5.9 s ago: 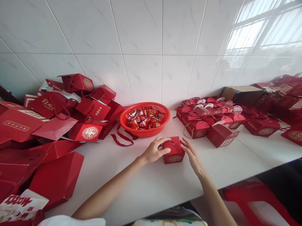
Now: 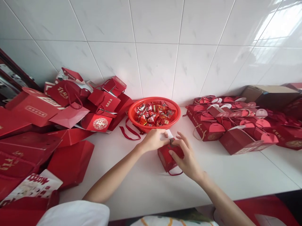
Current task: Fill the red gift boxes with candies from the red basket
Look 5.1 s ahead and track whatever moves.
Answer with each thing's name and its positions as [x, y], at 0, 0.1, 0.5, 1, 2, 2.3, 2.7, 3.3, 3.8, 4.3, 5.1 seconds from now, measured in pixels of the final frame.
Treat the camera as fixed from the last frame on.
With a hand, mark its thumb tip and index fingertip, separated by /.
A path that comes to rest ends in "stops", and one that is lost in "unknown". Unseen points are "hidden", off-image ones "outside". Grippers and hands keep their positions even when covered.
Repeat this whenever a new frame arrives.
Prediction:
red gift box with cord handles: [170, 155] [170, 156] [169, 162] [167, 151] [161, 147] stops
left hand: [171, 141]/[169, 140] [168, 143]/[169, 140] [153, 167]/[169, 141] [157, 156]/[159, 130] [154, 154]/[149, 141] [152, 153]/[148, 142] [152, 153]/[149, 142] [154, 151]/[147, 143] [146, 131]/[142, 133] [152, 121]/[155, 115] [162, 109]/[160, 110]
right hand: [171, 150]/[171, 146] [177, 145]/[176, 141] [183, 146]/[178, 147] [172, 136]/[169, 132] [163, 145]/[167, 133] [165, 144]/[167, 139] [161, 150]/[163, 143] [172, 153]/[174, 152] [175, 154]/[177, 149] [166, 104]/[168, 109] [160, 109]/[160, 107]

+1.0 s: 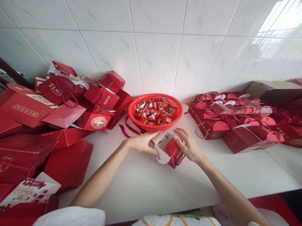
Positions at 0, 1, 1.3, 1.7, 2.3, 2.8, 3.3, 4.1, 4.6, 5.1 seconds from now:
red gift box with cord handles: [169, 150] [163, 147] stops
red and white candy packet: hidden hidden hidden hidden hidden hidden hidden [159, 108] [164, 105] [167, 103]
left hand: [159, 156]/[160, 129] [156, 154]/[151, 141] [154, 154]/[150, 142] [154, 153]/[150, 142] [156, 151]/[149, 143] [148, 131]/[143, 132] [153, 120]/[155, 113] [164, 107]/[161, 107] [161, 98]/[160, 104] [151, 112]/[154, 113]
right hand: [175, 136]/[171, 131] [166, 146]/[169, 132] [168, 144]/[169, 138] [163, 151]/[165, 143] [175, 152]/[176, 152] [179, 155]/[180, 150] [169, 101]/[170, 107] [162, 107]/[162, 105] [170, 106]/[166, 100] [172, 104]/[172, 98]

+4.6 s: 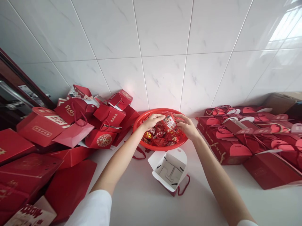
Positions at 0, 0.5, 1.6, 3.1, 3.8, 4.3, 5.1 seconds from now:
red and white candy packet: [170, 122] [174, 120] [170, 122] [171, 119] [174, 120] [175, 120] [176, 119]
left hand: [167, 116]/[166, 121] [158, 128]/[161, 128] [169, 120]/[170, 120] [160, 123]/[164, 121] [162, 115]/[159, 122] [172, 117]/[167, 122] [152, 123]/[154, 122]
right hand: [177, 124]/[173, 117] [179, 121]/[179, 113] [167, 124]/[170, 125] [173, 123]/[172, 117] [174, 120]/[175, 119] [174, 119]/[173, 118] [175, 118]/[175, 117]

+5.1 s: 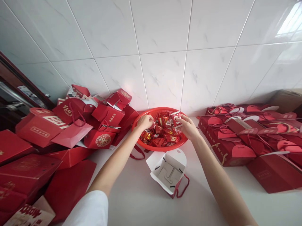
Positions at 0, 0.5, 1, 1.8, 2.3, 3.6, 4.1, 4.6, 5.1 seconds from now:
red and white candy packet: [176, 119] [175, 119] [175, 118] [175, 119] [175, 119] [175, 118] [176, 124] [171, 157] [171, 169]
small red wrapped candies: hidden hidden hidden hidden hidden [155, 115] [166, 159] [165, 186] [165, 186]
left hand: [151, 122]/[154, 122] [153, 127]/[154, 125] [154, 124]/[159, 126] [150, 130]/[154, 131] [152, 130]/[153, 129] [161, 120]/[161, 111] [164, 150]/[170, 142] [160, 162]/[171, 158] [156, 160]/[163, 154]
right hand: [175, 118]/[174, 117] [174, 118]/[174, 117] [174, 118]/[174, 118] [175, 118]/[174, 118] [174, 118]/[174, 118] [175, 118]/[174, 117] [177, 128]/[173, 124] [170, 160]/[166, 160] [172, 171]/[160, 164]

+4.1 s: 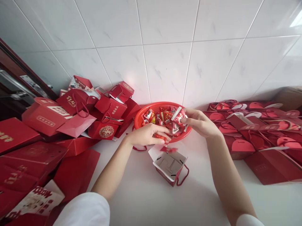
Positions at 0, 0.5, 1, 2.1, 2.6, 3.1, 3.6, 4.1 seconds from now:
red gift box with cord handles: [169, 166] [169, 166] [169, 166] [169, 171] [174, 175] [173, 173] [176, 173] [182, 175]
red and white candy packet: [179, 117] [173, 148] [172, 160] [170, 170] hidden hidden hidden hidden
small red wrapped candies: [168, 149] [167, 173] [167, 173] hidden hidden hidden hidden hidden
left hand: [166, 141]/[172, 135] [162, 152]/[172, 149] [158, 150]/[164, 145] [156, 169]/[160, 153] [167, 188]/[181, 170] [169, 169]/[165, 160] [176, 171]/[178, 162] [179, 172]/[180, 160]
right hand: [180, 120]/[175, 117] [172, 150]/[168, 150] [173, 160]/[162, 154] [187, 171]/[188, 170] [182, 164]/[185, 149] [183, 170]/[181, 170] [191, 157]/[194, 170] [193, 161]/[192, 161]

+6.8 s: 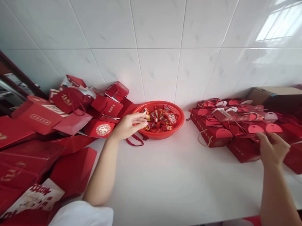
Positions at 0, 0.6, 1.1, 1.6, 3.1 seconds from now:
red gift box with cord handles: [117, 92] [117, 92] [119, 89] [167, 156] [167, 155]
left hand: [150, 123]/[150, 119] [99, 95]/[98, 90] [110, 81]/[112, 78] [170, 132]/[179, 131] [162, 159]/[163, 136]
right hand: [255, 133]/[260, 137] [232, 128]/[232, 128] [195, 137]/[193, 140] [189, 144]/[183, 138] [174, 143]/[173, 145]

